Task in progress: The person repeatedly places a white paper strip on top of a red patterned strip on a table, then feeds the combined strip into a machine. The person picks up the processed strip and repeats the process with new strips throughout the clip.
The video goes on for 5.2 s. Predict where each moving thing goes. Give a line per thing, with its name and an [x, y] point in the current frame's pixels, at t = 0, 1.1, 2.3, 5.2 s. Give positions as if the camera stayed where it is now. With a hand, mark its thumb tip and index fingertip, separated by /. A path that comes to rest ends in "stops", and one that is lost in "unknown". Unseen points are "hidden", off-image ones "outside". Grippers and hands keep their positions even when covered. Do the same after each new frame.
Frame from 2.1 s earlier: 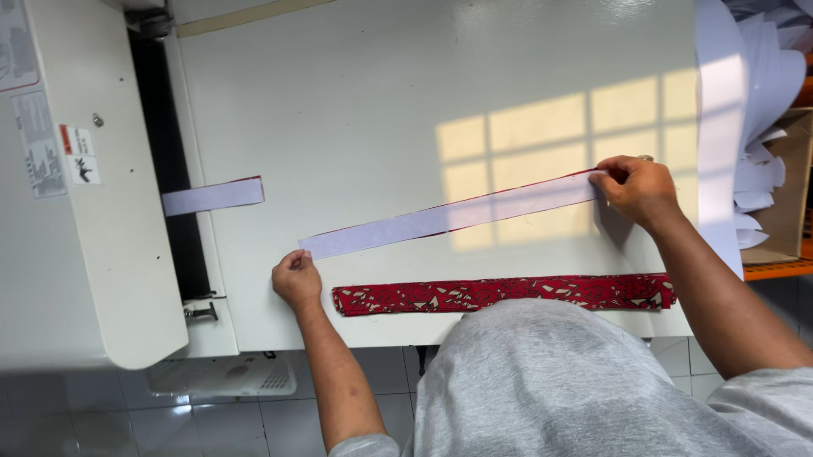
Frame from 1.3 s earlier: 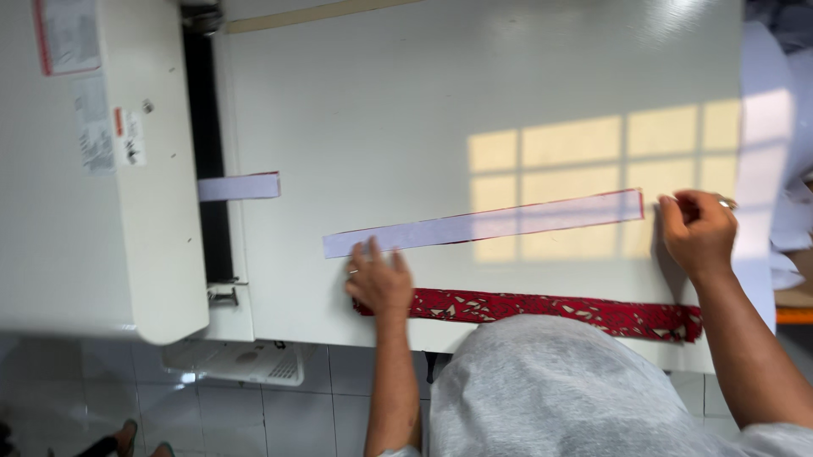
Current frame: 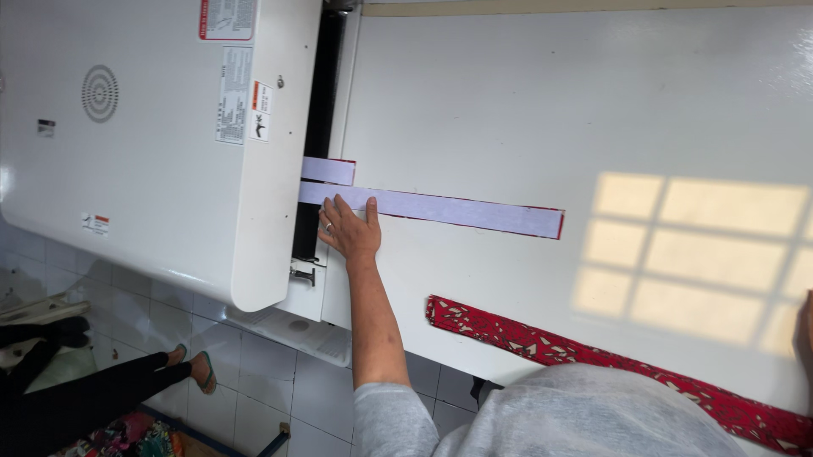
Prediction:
white paper strip with red patterned backing: [432, 208] [389, 376] stops
red patterned strip: hidden hidden [631, 403] [621, 323]
left hand: [374, 200]/[336, 198] [422, 329]/[414, 325] [428, 338]/[430, 334] [483, 315]/[450, 286]
right hand: [781, 282]/[798, 282] outside outside unknown

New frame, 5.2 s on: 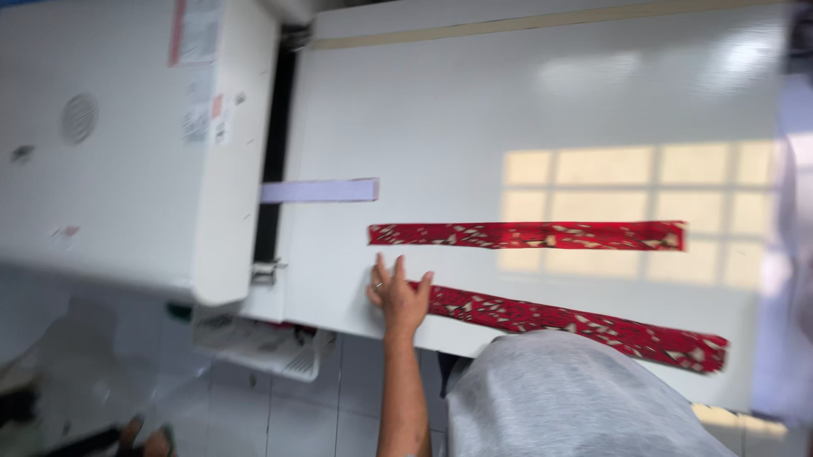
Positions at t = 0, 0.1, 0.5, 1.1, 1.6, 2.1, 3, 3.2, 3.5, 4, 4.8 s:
white paper strip: hidden outside [474, 265] [511, 263] [524, 239] [521, 239] [513, 238] [516, 237] [517, 236] [518, 233] [431, 156]
left hand: [430, 277]/[400, 259] [427, 281]/[399, 262] [486, 288]/[487, 264] [359, 261]/[358, 256] [364, 247]/[360, 247] [366, 247]/[359, 248] [366, 249]/[363, 248] [365, 248]/[362, 247] [366, 247]/[364, 246] [445, 255]/[418, 240] [388, 169]/[351, 163]

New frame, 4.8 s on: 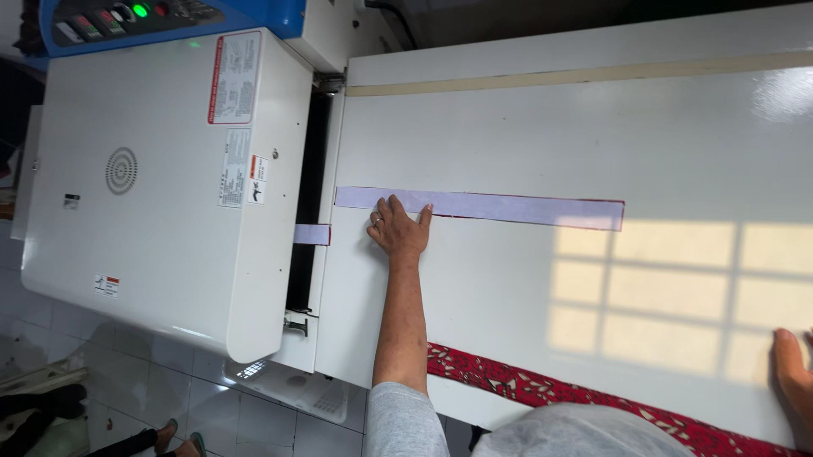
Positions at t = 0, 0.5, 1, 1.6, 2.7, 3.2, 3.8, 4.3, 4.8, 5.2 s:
white paper strip: [479, 207] [433, 161] [361, 190] stops
red patterned strip: hidden hidden hidden [587, 415] [573, 439] outside [565, 388] [562, 332] [574, 338] [574, 338]
left hand: [429, 208]/[391, 198] [392, 176]/[358, 172] [390, 190]/[352, 184] [419, 356]/[409, 360] [411, 360]/[407, 356] [429, 376]/[429, 370] [381, 306]/[384, 307] [446, 311]/[412, 286] [437, 330]/[403, 306] [446, 346]/[414, 322]

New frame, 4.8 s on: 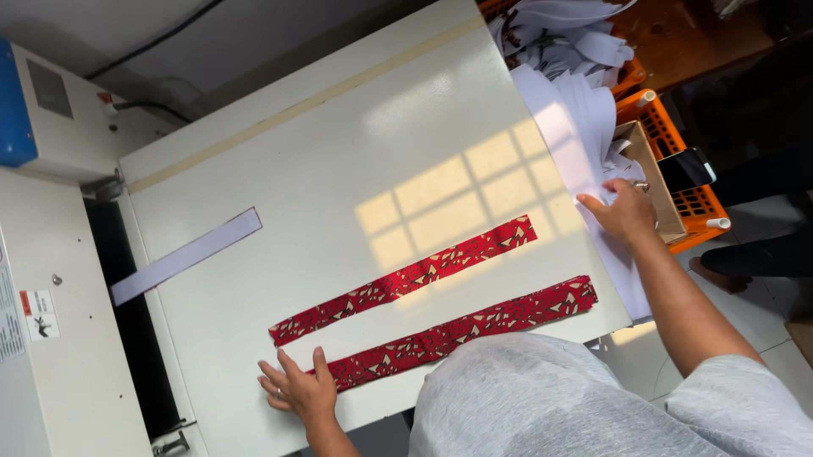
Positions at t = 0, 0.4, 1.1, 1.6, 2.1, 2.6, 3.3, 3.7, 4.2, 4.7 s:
white paper strip: [584, 190] [585, 196] [357, 382] [414, 321] [413, 274] [414, 271] [413, 272] stops
left hand: [321, 353]/[279, 351] [335, 361]/[297, 359] [338, 376]/[352, 356] [271, 384]/[270, 376] [262, 337]/[258, 337] [271, 331]/[267, 336] stops
right hand: [576, 205]/[599, 192] [589, 207]/[596, 203] [447, 382]/[430, 366] [525, 278]/[530, 271] [521, 227]/[527, 223] [516, 230]/[525, 224] [513, 231]/[526, 223] [521, 224]/[529, 219] [522, 232]/[532, 223] [521, 226]/[534, 217]

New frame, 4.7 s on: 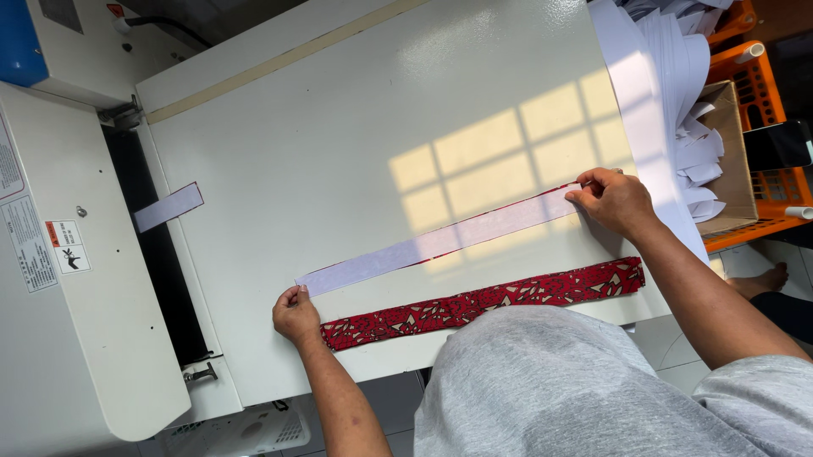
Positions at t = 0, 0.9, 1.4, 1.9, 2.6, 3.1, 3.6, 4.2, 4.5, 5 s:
white paper strip: [441, 241] [351, 243] [287, 245] [275, 241] [228, 280] stops
red patterned strip: hidden hidden hidden hidden [491, 299] [493, 317] [473, 356] [430, 336] [438, 258] [430, 243]
left hand: [303, 288]/[300, 291] [314, 264]/[271, 272] [247, 259]/[216, 271] [236, 256]/[205, 271] [344, 331]/[333, 341] [324, 353]/[325, 351] [344, 371]/[340, 365] [285, 377]/[283, 373] [307, 309]/[292, 311] [374, 292]/[331, 287]
right hand: [569, 197]/[584, 188] [595, 188]/[608, 185] [575, 177]/[587, 172] unknown

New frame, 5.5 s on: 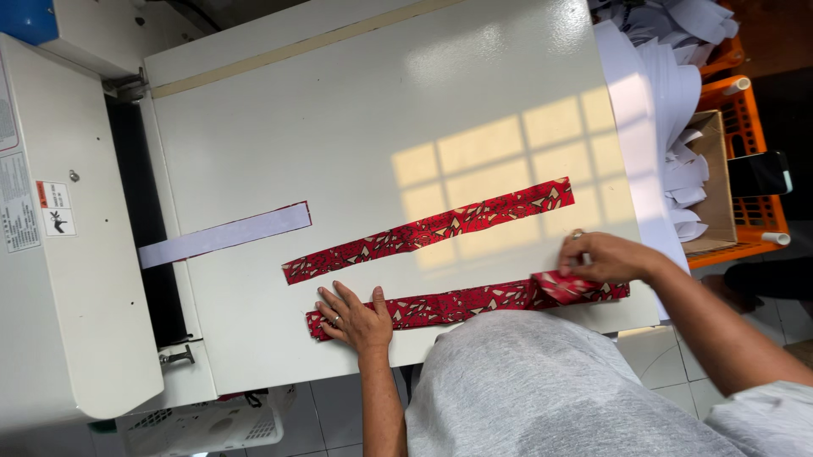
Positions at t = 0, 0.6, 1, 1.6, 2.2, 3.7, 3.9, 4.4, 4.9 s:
white paper strip: hidden [648, 179] [654, 180] [420, 293] [430, 240] [449, 226] [449, 227] [439, 230] [440, 235]
left hand: [378, 288]/[333, 284] [379, 294]/[336, 289] [377, 294]/[335, 290] [377, 286]/[396, 265] [292, 283]/[289, 281] [298, 274]/[292, 278] [300, 273]/[291, 276] [301, 275]/[298, 277] [308, 274]/[300, 272]
right hand: [570, 275]/[562, 273] [639, 197]/[659, 190] [660, 190]/[663, 186] [500, 328]/[477, 307] [566, 201]/[566, 207] [567, 189]/[580, 203] [567, 190]/[585, 203] [571, 188]/[580, 192] [592, 181]/[606, 173]

